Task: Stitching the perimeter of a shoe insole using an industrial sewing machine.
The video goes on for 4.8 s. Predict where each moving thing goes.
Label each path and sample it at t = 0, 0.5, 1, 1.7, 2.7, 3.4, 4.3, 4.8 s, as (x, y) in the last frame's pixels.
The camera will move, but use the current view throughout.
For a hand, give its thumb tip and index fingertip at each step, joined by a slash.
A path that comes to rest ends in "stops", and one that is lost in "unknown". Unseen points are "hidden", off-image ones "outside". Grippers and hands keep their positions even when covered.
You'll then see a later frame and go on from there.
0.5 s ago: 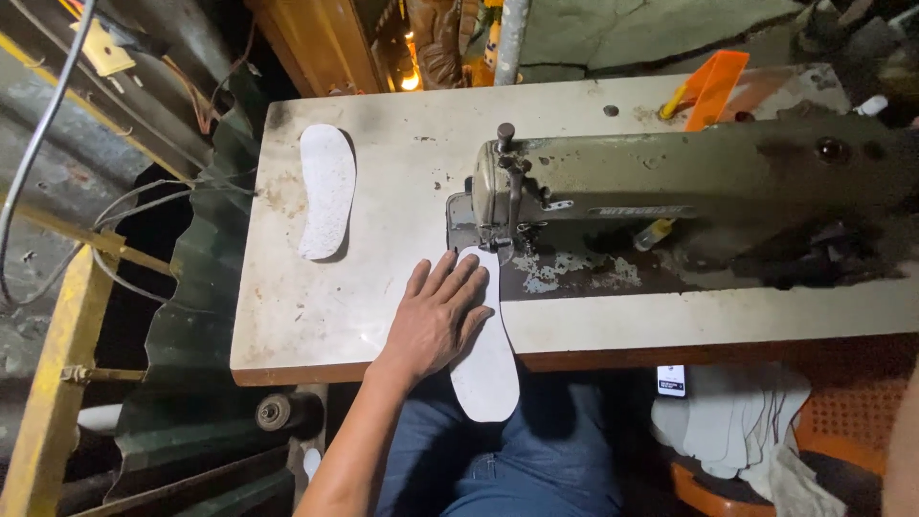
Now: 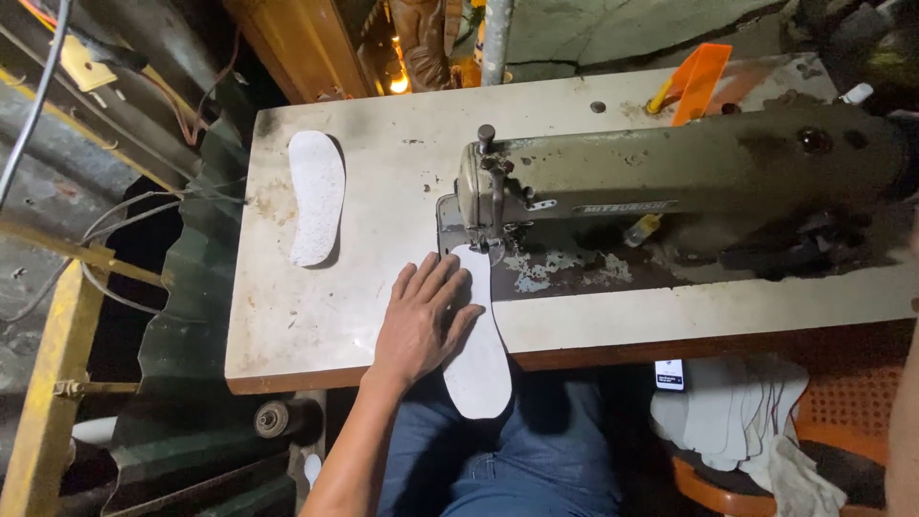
white shoe insole: (475, 333) (474, 325) (484, 316) (477, 299) (479, 282) (477, 275) (476, 270) (475, 263)
left hand: (480, 307)/(466, 269) (468, 302)/(459, 261) (471, 303)/(463, 266) (470, 302)/(462, 265) (482, 323)/(471, 276) (484, 327)/(473, 279) (474, 309)/(471, 273) (474, 321)/(469, 273)

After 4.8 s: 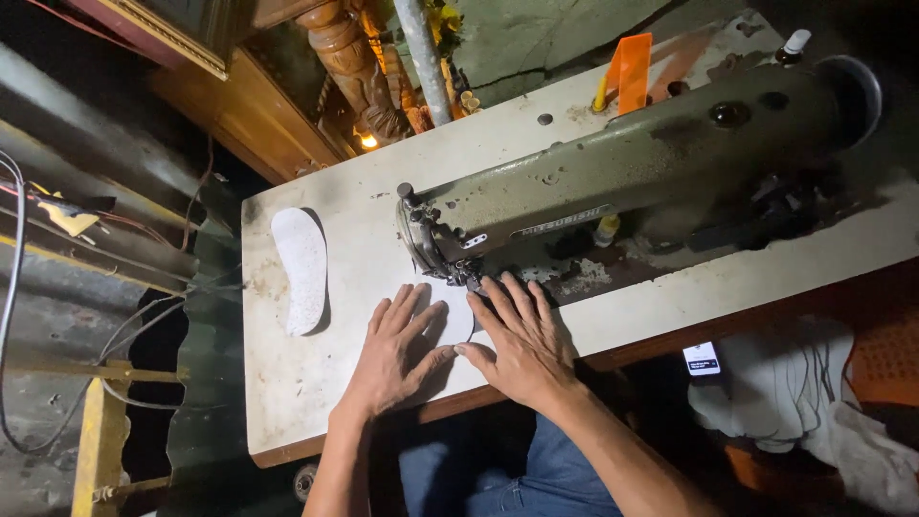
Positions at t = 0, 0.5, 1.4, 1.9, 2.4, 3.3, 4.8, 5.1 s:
white shoe insole: (444, 294) (440, 290) (439, 287) (438, 282) (425, 266) (396, 256) (392, 316) (400, 331)
left hand: (455, 350)/(443, 304) (453, 340)/(437, 295) (451, 323)/(436, 280) (450, 318)/(433, 279) (453, 311)/(431, 279) (346, 307)/(332, 281) (441, 328)/(424, 300) (416, 367)/(383, 336)

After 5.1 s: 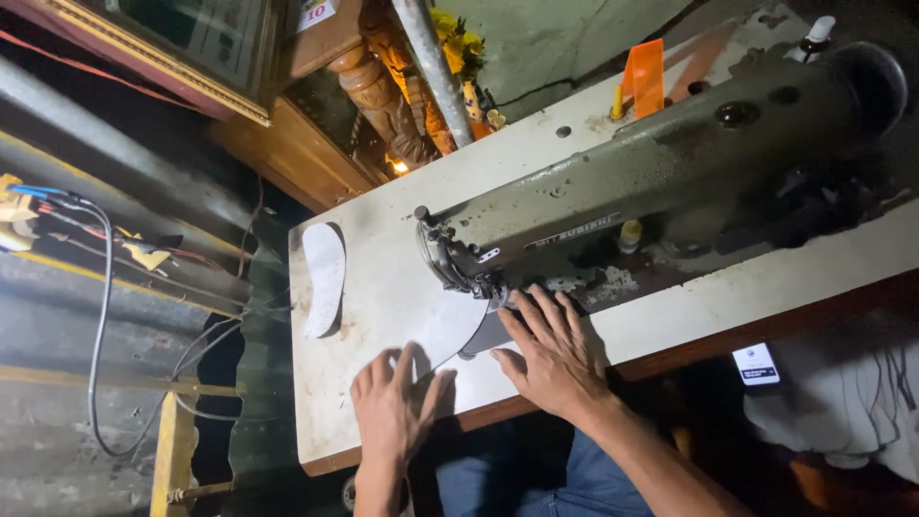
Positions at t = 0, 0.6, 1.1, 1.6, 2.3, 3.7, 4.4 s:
white shoe insole: (431, 342) (464, 357) (464, 353) (464, 343) (471, 332) (475, 317) (469, 310)
left hand: (448, 376)/(417, 348) (471, 438)/(458, 402) (466, 436)/(454, 400) (465, 424)/(456, 394) (480, 410)/(470, 386) (498, 383)/(478, 346) (499, 369)/(476, 338)
right hand: (497, 354)/(499, 308) (498, 351)/(496, 313) (499, 351)/(495, 313) (499, 351)/(493, 313) (501, 351)/(496, 315) (514, 346)/(495, 311) (516, 345)/(496, 315)

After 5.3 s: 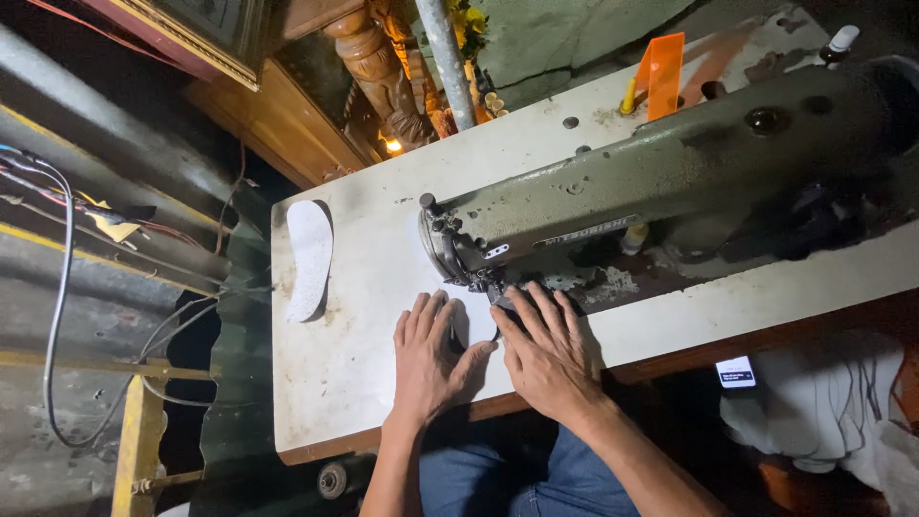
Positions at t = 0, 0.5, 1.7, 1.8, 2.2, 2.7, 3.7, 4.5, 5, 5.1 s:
white shoe insole: (459, 297) (461, 292) (435, 258) (430, 258) (424, 261) (406, 288) (445, 355) (479, 353) (475, 341) (474, 338)
left hand: (493, 346)/(455, 303) (490, 339)/(451, 287) (485, 313)/(454, 265) (486, 310)/(453, 266) (469, 310)/(446, 268) (447, 318)/(436, 296) (464, 426)/(443, 390) (511, 434)/(490, 401) (505, 419)/(483, 382) (501, 418)/(481, 379)

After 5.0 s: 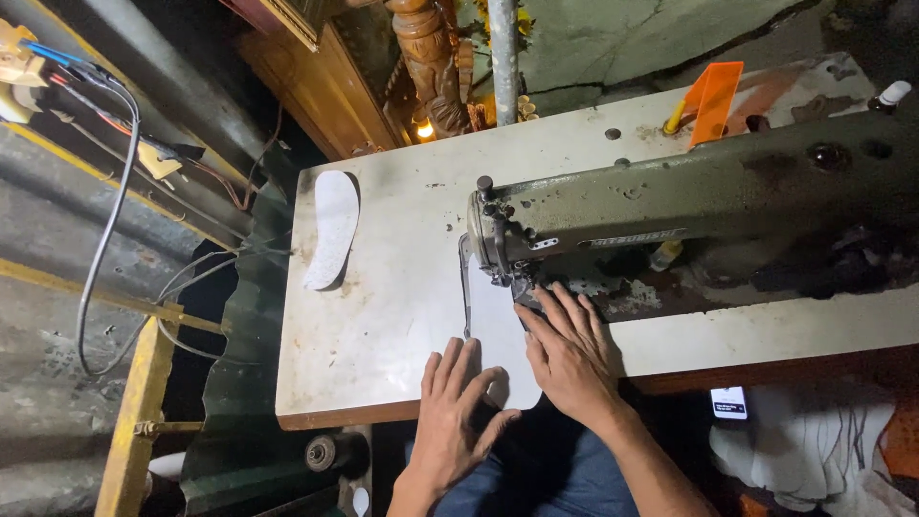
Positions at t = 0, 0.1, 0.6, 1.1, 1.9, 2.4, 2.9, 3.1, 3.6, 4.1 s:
white shoe insole: (497, 332) (497, 328) (495, 316) (492, 307) (491, 297) (491, 291) (488, 289) (488, 287) (484, 285) (482, 279)
left hand: (519, 412)/(500, 373) (515, 410)/(498, 370) (507, 397)/(493, 357) (498, 383)/(487, 346) (493, 365)/(485, 330) (499, 354)/(482, 305) (497, 342)/(481, 295) (496, 337)/(481, 292) (492, 328)/(478, 285) (493, 317)/(477, 276)

